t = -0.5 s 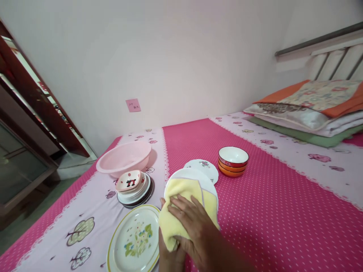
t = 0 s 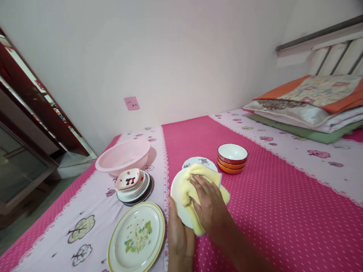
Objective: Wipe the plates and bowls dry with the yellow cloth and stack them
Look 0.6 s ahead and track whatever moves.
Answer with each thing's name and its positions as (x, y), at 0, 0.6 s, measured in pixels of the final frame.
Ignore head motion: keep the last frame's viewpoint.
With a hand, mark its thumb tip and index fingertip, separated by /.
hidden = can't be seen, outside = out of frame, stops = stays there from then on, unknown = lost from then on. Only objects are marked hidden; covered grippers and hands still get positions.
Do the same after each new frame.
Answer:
plain white plate: (186, 198) (192, 189)
left hand: (173, 195)/(184, 183) (171, 198)/(183, 191)
right hand: (198, 198)/(189, 181) (186, 217)/(173, 204)

